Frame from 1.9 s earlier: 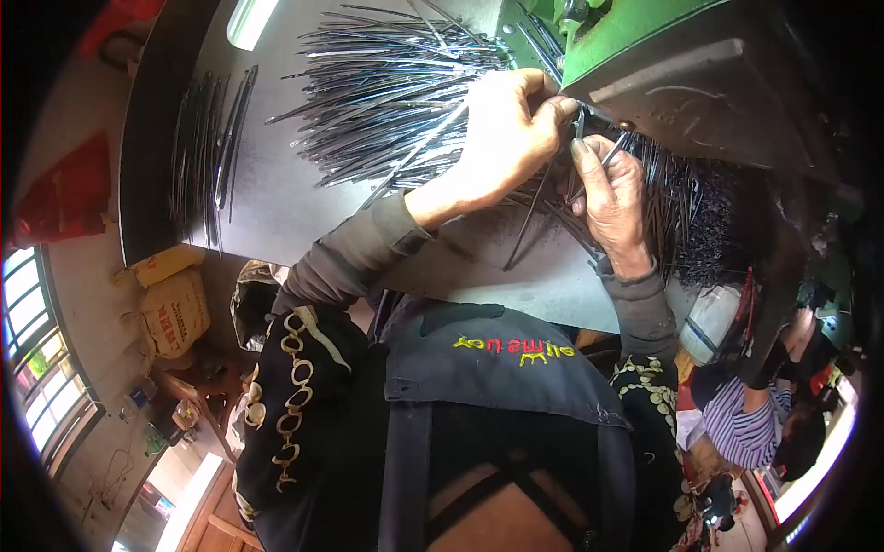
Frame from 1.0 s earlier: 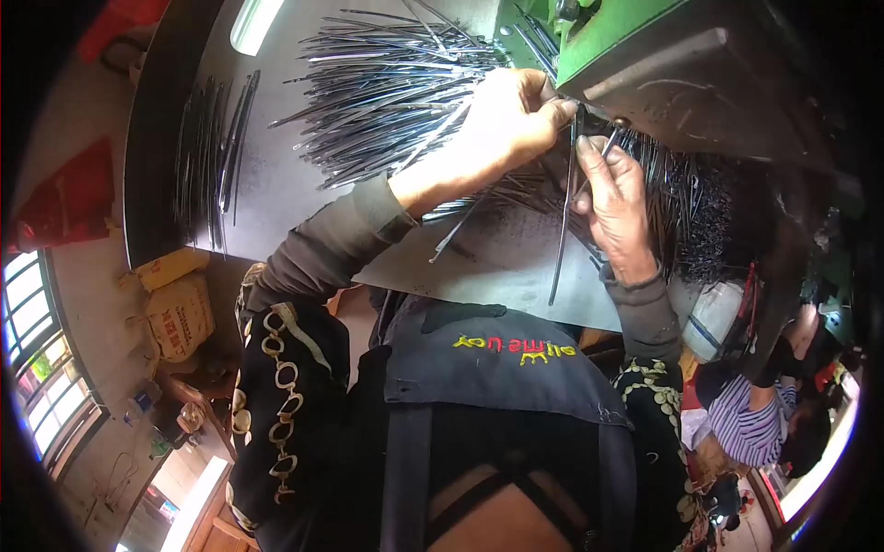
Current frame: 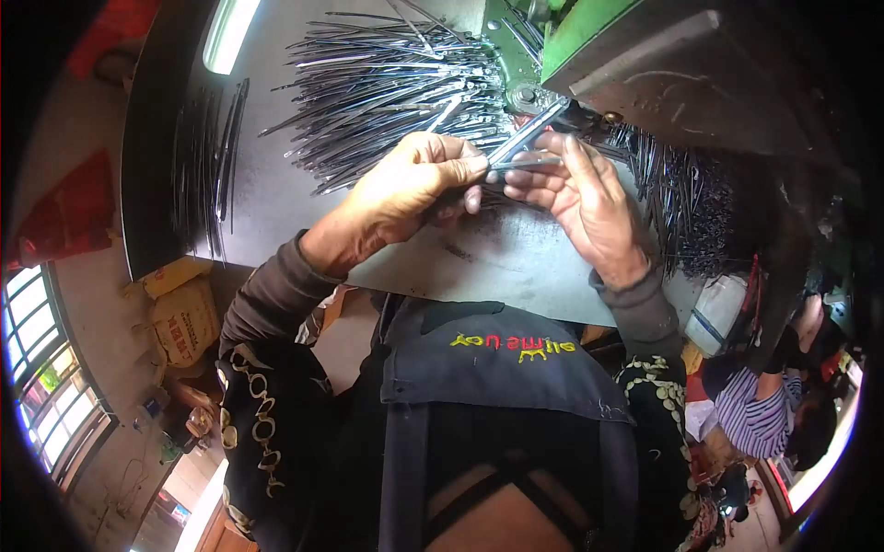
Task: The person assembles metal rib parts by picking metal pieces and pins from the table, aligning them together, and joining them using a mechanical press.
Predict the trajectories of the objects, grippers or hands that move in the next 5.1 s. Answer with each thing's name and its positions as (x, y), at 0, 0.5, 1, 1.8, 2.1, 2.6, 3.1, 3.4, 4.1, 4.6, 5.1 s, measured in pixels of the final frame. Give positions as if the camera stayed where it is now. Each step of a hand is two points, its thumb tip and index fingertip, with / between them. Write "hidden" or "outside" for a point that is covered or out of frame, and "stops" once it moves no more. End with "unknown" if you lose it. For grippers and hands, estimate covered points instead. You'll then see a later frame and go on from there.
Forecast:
long folding metal rib assembly: (514, 144) (515, 139) (537, 92) (568, 100) (593, 222) (511, 215) (504, 197) (496, 205) (497, 196) (508, 193) (514, 190)
thin metal wire with end fitting: hidden hidden hidden hidden hidden hidden (588, 219) (584, 222) (580, 210) (542, 219) (559, 220)
left hand: (487, 159)/(485, 179) (465, 126)/(481, 138) (499, 80)/(519, 84) (501, 68)/(516, 81) (536, 157)/(541, 166) (515, 146)/(508, 148) (549, 130)/(550, 115) (549, 133)/(548, 112) (553, 126)/(569, 101) (565, 125)/(553, 108) (569, 112)/(558, 98)
right hand: (578, 141)/(537, 140) (641, 139)/(603, 125) (651, 121)/(619, 102) (728, 200)/(703, 179) (650, 273)/(651, 262) (599, 188)/(595, 170) (569, 128)/(564, 126) (566, 128)/(561, 125) (578, 121)/(564, 123) (554, 160)/(534, 195) (566, 147)/(547, 180)

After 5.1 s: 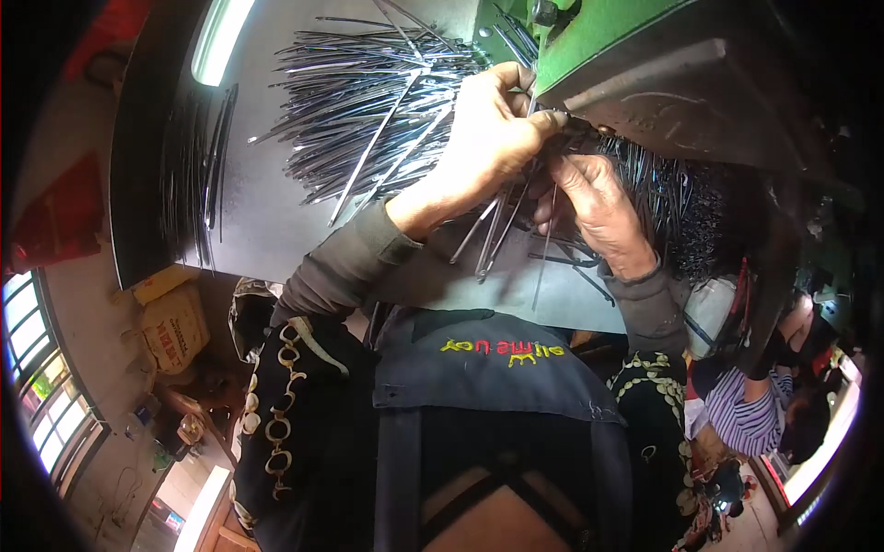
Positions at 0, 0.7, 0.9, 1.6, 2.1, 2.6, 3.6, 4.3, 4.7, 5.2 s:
long folding metal rib assembly: (504, 200) (299, 168) (244, 198) stops
long folding metal rib assembly: (373, 145) (373, 145) (373, 145) (373, 145) (373, 145) (373, 145) (373, 145) (402, 76) (456, 202) (451, 219)
short metal strut: hidden hidden hidden (554, 167) (555, 143) (555, 141) (564, 149) (495, 237) (516, 194) (538, 147)
short metal strut: hidden hidden hidden hidden hidden hidden hidden (512, 247) (537, 199) (564, 147)
left hand: (559, 120)/(548, 105) (336, 94)/(321, 79) (357, 174)/(363, 145) (516, 139)/(526, 126) (517, 130)/(528, 119) (521, 132)/(534, 117) (526, 143)/(531, 127) (407, 75)/(410, 55) (504, 151)/(524, 116) (507, 144)/(526, 133)
right hand: (556, 155)/(536, 188) (560, 272)/(570, 226) (584, 248)/(579, 225) (555, 184)/(555, 174) (552, 159)/(547, 153) (554, 157)/(547, 153) (565, 141)/(553, 139) (513, 210)/(502, 204) (527, 267)/(523, 260) (538, 171)/(544, 170)

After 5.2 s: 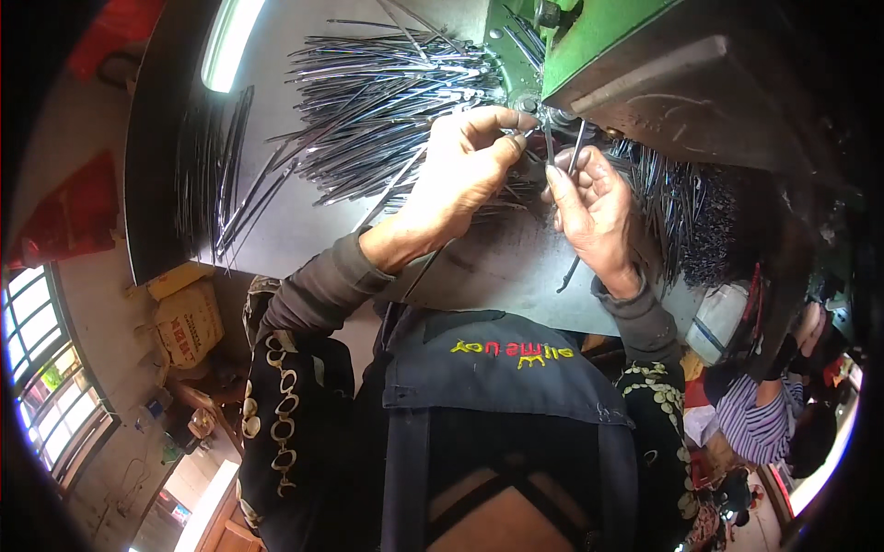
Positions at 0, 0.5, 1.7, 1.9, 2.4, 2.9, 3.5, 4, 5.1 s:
long folding metal rib assembly: (463, 221) (468, 216) (488, 192) (491, 195) (524, 221) (540, 207) (542, 203) (544, 203) (531, 204)
short metal strut: (550, 149) (559, 143) (578, 155) (568, 153) (568, 152) (567, 150) (569, 145) (571, 144) (557, 166)
short metal strut: (576, 149) (582, 149) (589, 165) (590, 150) (594, 167) (593, 160) (593, 155) (593, 157) (592, 192)
left hand: (518, 146)/(537, 135) (538, 130)/(546, 124) (544, 126)/(539, 119) (549, 125)/(545, 131) (562, 133)/(563, 125) (560, 112)/(552, 122) (562, 111)/(558, 115) (562, 113)/(551, 118) (542, 163)/(541, 174)
right hand: (550, 173)/(556, 172) (556, 161)/(560, 162) (579, 138)/(566, 151) (572, 136)/(558, 152) (557, 173)/(558, 178) (559, 161)/(554, 170) (563, 154)/(559, 162) (563, 159)/(557, 164) (598, 176)/(573, 184)

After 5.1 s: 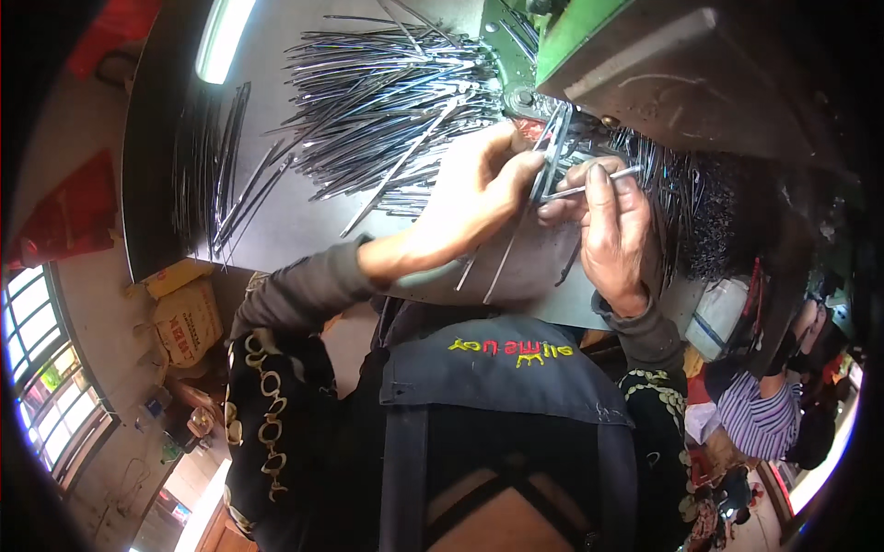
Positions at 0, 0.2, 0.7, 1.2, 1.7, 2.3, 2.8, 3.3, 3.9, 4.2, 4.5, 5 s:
long folding metal rib assembly: (529, 197) (512, 197) (518, 158) (520, 156) (542, 103) (532, 96) (533, 97) (528, 88) (521, 92) (527, 93) (532, 89) (541, 210)
short metal strut: (591, 185) (590, 191) (555, 184) hidden hidden hidden hidden hidden hidden hidden hidden hidden
left hand: (540, 156)/(538, 166) (511, 168)/(524, 189) (502, 179)/(501, 195) (497, 179)/(476, 203) (509, 94)/(526, 99) (493, 81)/(513, 85) (498, 82)/(515, 90) (501, 73)/(515, 82) (496, 72)/(513, 83) (501, 73)/(515, 82) (507, 67)/(521, 77) (522, 170)/(516, 168)
right hand: (597, 169)/(571, 177) (615, 172)/(573, 188) (588, 171)/(553, 174) (574, 142)/(538, 138) (650, 126)/(632, 113) (644, 128)/(625, 113) (642, 131)/(616, 107) (781, 249)/(766, 224) (793, 231)/(785, 211) (800, 237)/(793, 215) (816, 258)/(813, 236) (812, 287)/(814, 271)

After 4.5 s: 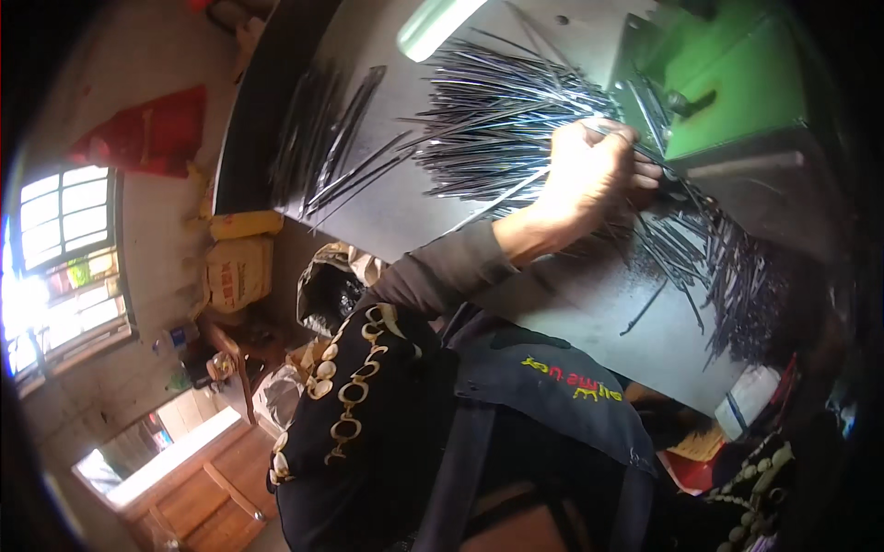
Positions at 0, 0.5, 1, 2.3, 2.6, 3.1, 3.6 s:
long folding metal rib assembly: (642, 152) (628, 260) (612, 302) (598, 243) (593, 247) (594, 244) (585, 241)
thin metal wire with end fitting: hidden hidden hidden (675, 243) (669, 287) (666, 283) (666, 249)
left hand: (627, 127)/(635, 138) (621, 221)/(616, 218) (619, 237)/(608, 242) (650, 205)/(653, 205) (650, 199)/(651, 179) (656, 192)/(672, 170) (653, 191)/(664, 174)
right hand: (841, 353)/(842, 331) (832, 380)/(837, 366) (772, 342)/(777, 333) (665, 202)/(665, 202) (668, 198)/(665, 198) (676, 192)/(663, 185) (681, 187)/(667, 202)

